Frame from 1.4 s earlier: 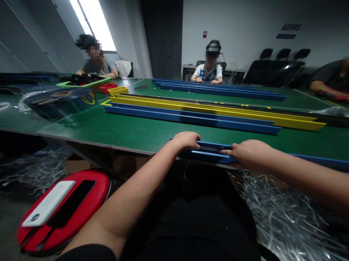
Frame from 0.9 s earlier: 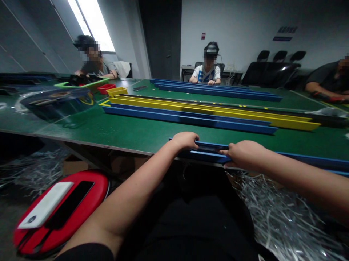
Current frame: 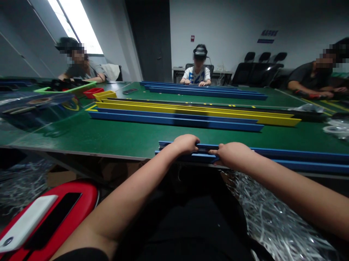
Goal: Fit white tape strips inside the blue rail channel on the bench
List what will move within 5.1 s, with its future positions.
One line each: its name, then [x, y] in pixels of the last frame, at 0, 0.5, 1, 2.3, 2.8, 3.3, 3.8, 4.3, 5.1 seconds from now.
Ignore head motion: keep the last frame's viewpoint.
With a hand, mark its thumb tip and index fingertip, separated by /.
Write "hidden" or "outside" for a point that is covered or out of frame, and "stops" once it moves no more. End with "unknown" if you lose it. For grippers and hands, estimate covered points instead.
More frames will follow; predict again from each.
long blue rail channel: [294, 159] [291, 158] [284, 158] [248, 154] [251, 154] [252, 154] [254, 154] stops
white craft knife: hidden [223, 153] [224, 155] [195, 152] stops
left hand: [198, 149]/[198, 147] [197, 149]/[197, 147] [193, 150]/[192, 147] [163, 147]/[160, 146] stops
right hand: [215, 162]/[210, 153] [226, 160]/[213, 148] [234, 161]/[231, 153] [209, 154]/[207, 159] [207, 153]/[209, 157] [206, 152]/[209, 157] [206, 152]/[208, 157] [206, 152]/[208, 157] [209, 153]/[207, 157]

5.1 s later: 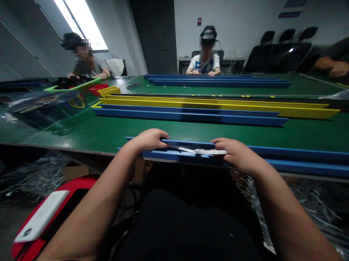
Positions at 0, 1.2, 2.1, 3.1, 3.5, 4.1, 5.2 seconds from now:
long blue rail channel: [286, 159] [288, 160] [288, 160] [288, 160] [288, 161] [288, 161] [302, 160]
right hand: [220, 154]/[218, 159] [218, 153]/[214, 156] [217, 153]/[215, 156] [218, 153]/[216, 157] [217, 153]/[216, 157] [218, 153]/[216, 157] [240, 154]/[213, 151]

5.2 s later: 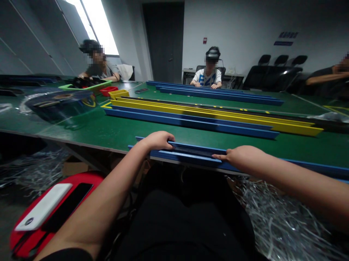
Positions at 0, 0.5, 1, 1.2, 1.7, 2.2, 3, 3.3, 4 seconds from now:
long blue rail channel: [286, 165] [286, 165] [280, 164] [280, 164] [282, 165] [282, 166] [286, 169] [287, 171] [250, 161]
white craft knife: hidden hidden hidden hidden hidden hidden [222, 154] [216, 153] [203, 152]
left hand: [173, 148]/[174, 144] [173, 148]/[174, 144] [172, 147]/[174, 144] [172, 147]/[174, 144] [181, 149]/[183, 145] [198, 152]/[200, 148] [200, 152]/[198, 150] [200, 152]/[198, 150] [166, 147]/[161, 145]
right hand: [237, 159]/[214, 155] [236, 162]/[216, 156] [239, 163]/[214, 155] [237, 163]/[215, 156] [230, 163]/[217, 157] [233, 166]/[218, 159] [233, 158]/[219, 154] unknown

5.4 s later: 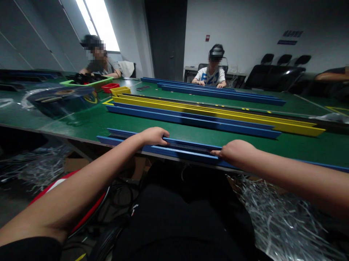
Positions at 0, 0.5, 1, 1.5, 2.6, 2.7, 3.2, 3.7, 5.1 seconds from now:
long blue rail channel: [248, 159] [253, 160] [257, 162] [261, 164] [229, 156] [229, 156] [227, 157] [229, 157] [230, 158]
left hand: [169, 144]/[165, 142] [169, 144]/[169, 142] [192, 149]/[193, 144] [199, 150]/[198, 148] [170, 145]/[166, 143] [170, 145]/[166, 143] [170, 145]/[165, 143] [170, 145]/[166, 143] [197, 150]/[199, 145]
right hand: [224, 156]/[212, 152] [220, 155]/[216, 153] [225, 158]/[215, 154] [224, 156]/[216, 154] [224, 153]/[205, 150] [222, 153]/[205, 151] [220, 154]/[205, 151] [218, 155]/[205, 152] [225, 155]/[211, 151]

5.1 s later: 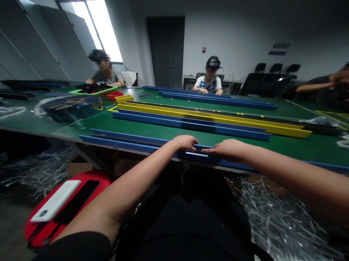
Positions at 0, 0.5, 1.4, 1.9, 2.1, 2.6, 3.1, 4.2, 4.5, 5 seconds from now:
long blue rail channel: [225, 157] [224, 157] [225, 158] [225, 158] [224, 157] [212, 156] [205, 154] stops
white craft knife: hidden [218, 151] hidden hidden hidden [208, 150] [208, 152] hidden hidden hidden
left hand: [195, 150]/[197, 146] [195, 151]/[197, 146] [195, 150]/[197, 146] [206, 153]/[207, 150] [206, 152]/[205, 151] [190, 149]/[188, 149] [181, 148]/[183, 146] [180, 149]/[183, 145] [184, 150]/[186, 146] [195, 151]/[197, 148]
right hand: [219, 154]/[207, 151] [225, 152]/[218, 152] [224, 155]/[218, 156] [227, 155]/[220, 157] [227, 156]/[219, 155] [221, 155]/[207, 151] [210, 154]/[210, 152] [211, 156]/[205, 154] [211, 157]/[207, 155] [219, 155]/[208, 152]

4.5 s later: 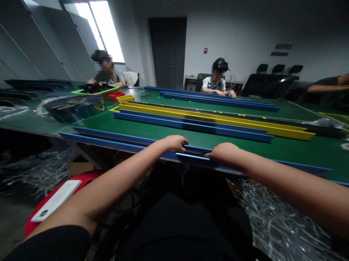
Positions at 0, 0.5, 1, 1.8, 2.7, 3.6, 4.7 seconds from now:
long blue rail channel: [208, 156] [208, 156] [207, 156] [202, 155] [183, 153] [179, 152] [182, 153]
left hand: [185, 151]/[187, 147] [196, 153]/[198, 149] [197, 153]/[197, 149] [196, 152]/[195, 151] [180, 149]/[177, 149] [174, 149]/[178, 146] [186, 152]/[186, 146]
right hand: [212, 159]/[208, 157] [221, 157]/[210, 154] [228, 157]/[222, 157] [230, 160]/[222, 159] [213, 158]/[203, 155] [193, 159]/[194, 157] [212, 159]/[215, 158]

